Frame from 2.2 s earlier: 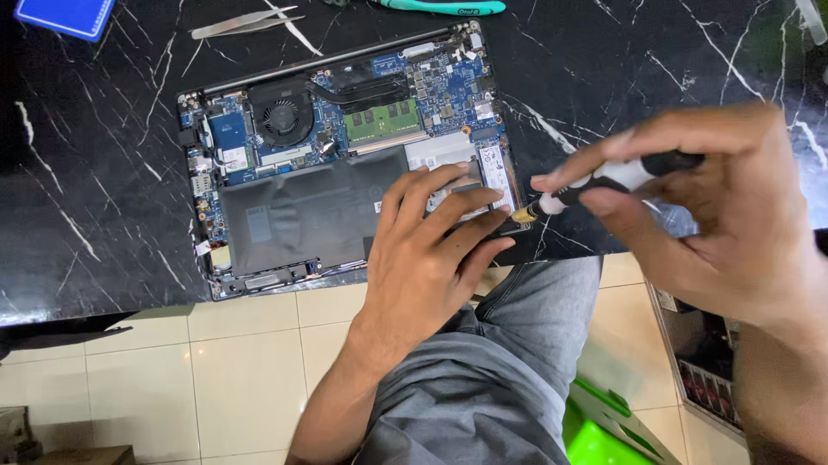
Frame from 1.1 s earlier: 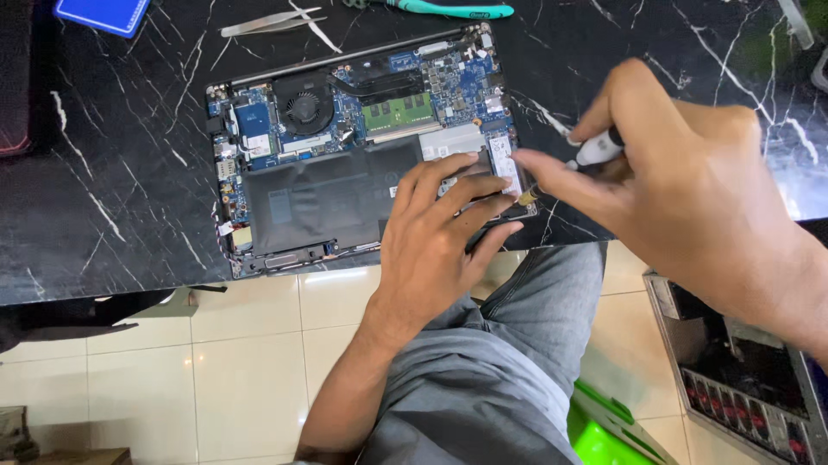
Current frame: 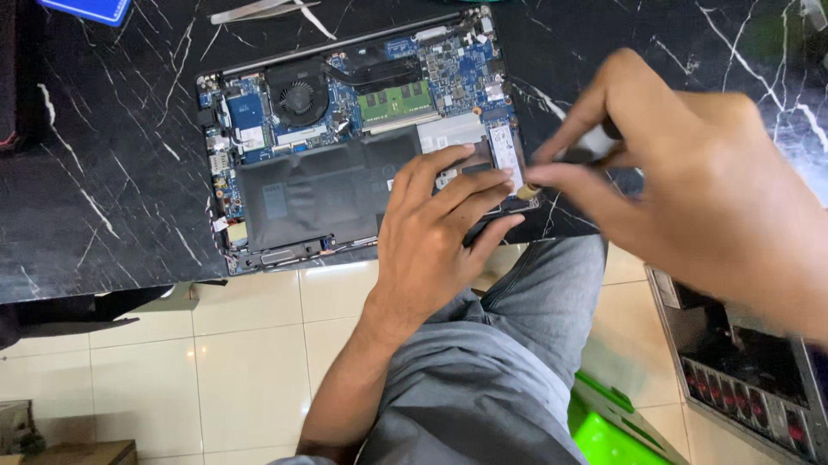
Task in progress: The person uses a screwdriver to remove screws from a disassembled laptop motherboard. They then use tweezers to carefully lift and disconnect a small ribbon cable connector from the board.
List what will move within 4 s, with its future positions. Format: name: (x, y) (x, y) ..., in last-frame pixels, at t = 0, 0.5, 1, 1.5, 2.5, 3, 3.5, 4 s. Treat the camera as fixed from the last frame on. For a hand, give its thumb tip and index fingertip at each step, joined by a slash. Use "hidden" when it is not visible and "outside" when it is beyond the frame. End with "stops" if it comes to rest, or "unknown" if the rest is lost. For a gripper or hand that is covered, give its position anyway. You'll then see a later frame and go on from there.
black and white screwdriver: (582, 151) (588, 148) (582, 149) (655, 138) (611, 149) (618, 190) (598, 188) (608, 183)
left hand: (522, 216)/(510, 186) (523, 213)/(512, 189) (524, 214)/(512, 192) (500, 185)/(496, 177) (501, 164)/(501, 147) (473, 167)/(477, 168) (463, 175)/(443, 168) (367, 167)/(369, 163)
right hand: (539, 180)/(573, 143) (562, 183)/(579, 132) (539, 199)/(579, 133) (643, 112)/(634, 176) (592, 134)/(637, 133) (585, 182)/(599, 213) (586, 187)/(630, 178) (630, 191)/(633, 168)

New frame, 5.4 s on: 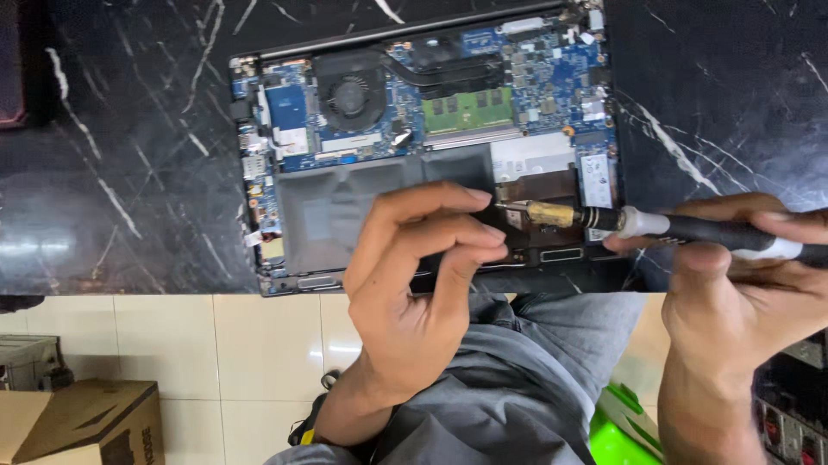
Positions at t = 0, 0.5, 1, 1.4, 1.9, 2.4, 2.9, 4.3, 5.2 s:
black and white screwdriver: (686, 229) (702, 211) (705, 210) (704, 228) (687, 226) (680, 231) (691, 219) (655, 220) (591, 232)
left hand: (476, 233)/(493, 237) (544, 178)/(538, 169) (572, 197)/(575, 208) (614, 224)/(607, 223) (591, 228)/(590, 210) (595, 237)/(578, 218) (570, 213)/(577, 203) (483, 191)/(487, 170) (434, 221)/(447, 201)
right hand: (676, 237)/(697, 230) (708, 211)/(729, 206) (765, 187)/(794, 214) (756, 208)/(781, 236) (743, 200)/(774, 223) (765, 186)/(749, 229) (738, 193)/(756, 211) (692, 211)/(724, 211) (615, 232)/(674, 229)

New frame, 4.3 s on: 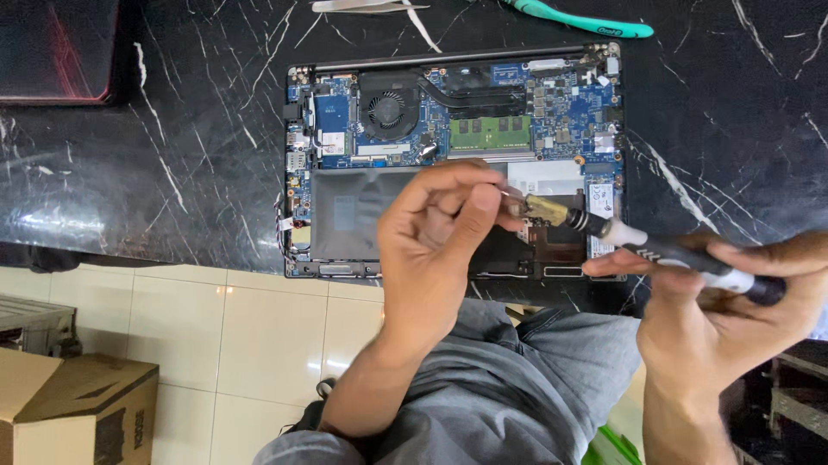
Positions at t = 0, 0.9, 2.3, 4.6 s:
black and white screwdriver: (644, 244) (581, 243) (403, 78) hidden
left hand: (491, 197)/(496, 181) (446, 220)/(459, 205) (305, 190)/(237, 120) (291, 208)/(292, 183)
right hand: (677, 237)/(707, 241) (601, 244)/(653, 246) (375, 75)/(383, 81) unknown

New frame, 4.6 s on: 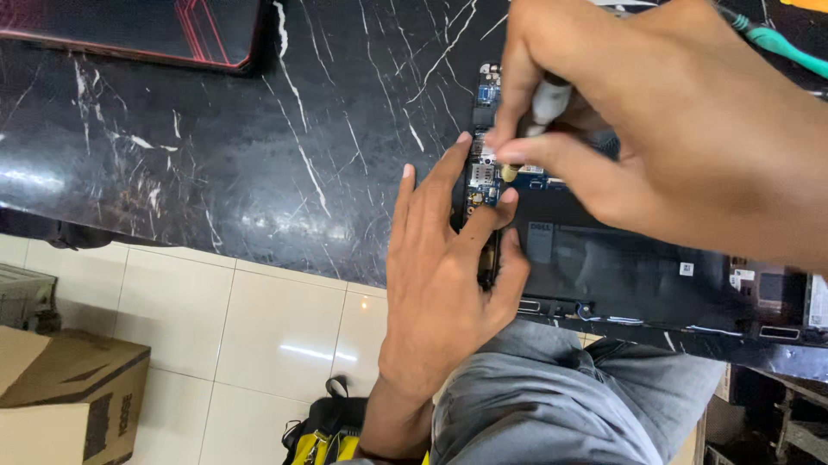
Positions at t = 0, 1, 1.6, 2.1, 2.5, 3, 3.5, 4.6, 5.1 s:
black and white screwdriver: hidden (560, 128) (584, 137) (596, 145) (568, 168) (596, 133) (580, 129) (673, 115) outside
left hand: (509, 239)/(511, 209) (507, 240)/(509, 212) (506, 243)/(510, 217) (511, 243)/(512, 211) (509, 243)/(513, 212) (510, 245)/(511, 213) (508, 243)/(511, 214) (511, 238)/(514, 214) (568, 249)/(572, 240)

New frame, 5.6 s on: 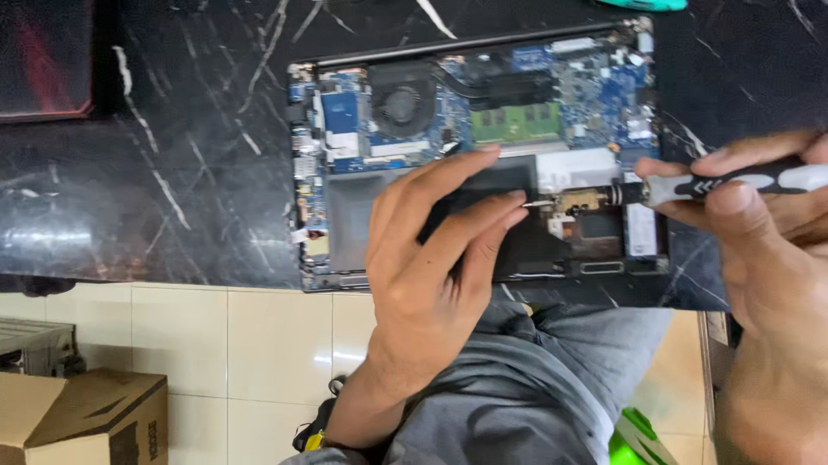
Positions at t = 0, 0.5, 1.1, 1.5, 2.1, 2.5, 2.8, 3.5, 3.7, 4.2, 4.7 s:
black and white screwdriver: (699, 187) (770, 217) (781, 223) (766, 233) (825, 211) (771, 217) (772, 227) stops
black laptop speaker module: (602, 267) (602, 267) (602, 267) (602, 267) (602, 267) (605, 272) (614, 294) (588, 291) stops
left hand: (513, 210)/(518, 199) (629, 237)/(622, 227) (633, 237)/(629, 227) (623, 252)/(616, 225) (590, 282)/(591, 260) (595, 283)/(604, 267) (589, 290)/(596, 281) (574, 303)/(571, 294) (573, 305)/(568, 292) (560, 305)/(562, 313) (559, 304)/(559, 305)
right hand: (728, 179)/(737, 163) (783, 206)/outside (783, 217)/outside (765, 237)/outside outside (734, 204)/(809, 229) (678, 267)/(713, 251) (614, 299)/(611, 312) (611, 302)/(610, 316) stops

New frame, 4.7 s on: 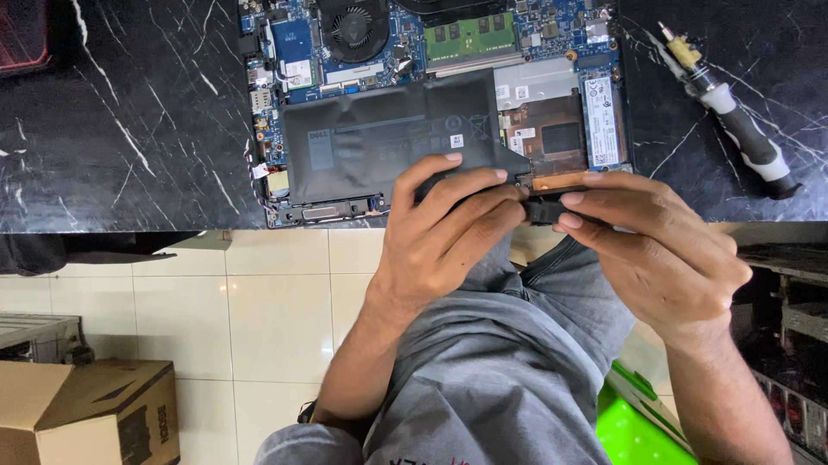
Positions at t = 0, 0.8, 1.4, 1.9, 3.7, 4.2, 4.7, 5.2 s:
black laptop speaker module: (547, 209) (513, 140) (426, 148) (429, 156) (411, 151) (416, 164) (429, 176) (433, 176)
metal tweezers: hidden hidden hidden hidden hidden (584, 184) (562, 228) (567, 231)
left hand: (512, 208)/(515, 213) (483, 179)/(496, 126) (452, 185)/(426, 153) (447, 184)/(414, 154) (442, 164)/(420, 132) (447, 177)/(425, 147) (451, 182)/(444, 163) (459, 182)/(451, 162)
right hand: (563, 210)/(566, 220) (498, 150)/(540, 63) (471, 161)/(483, 141) (463, 182)/(473, 185) unknown

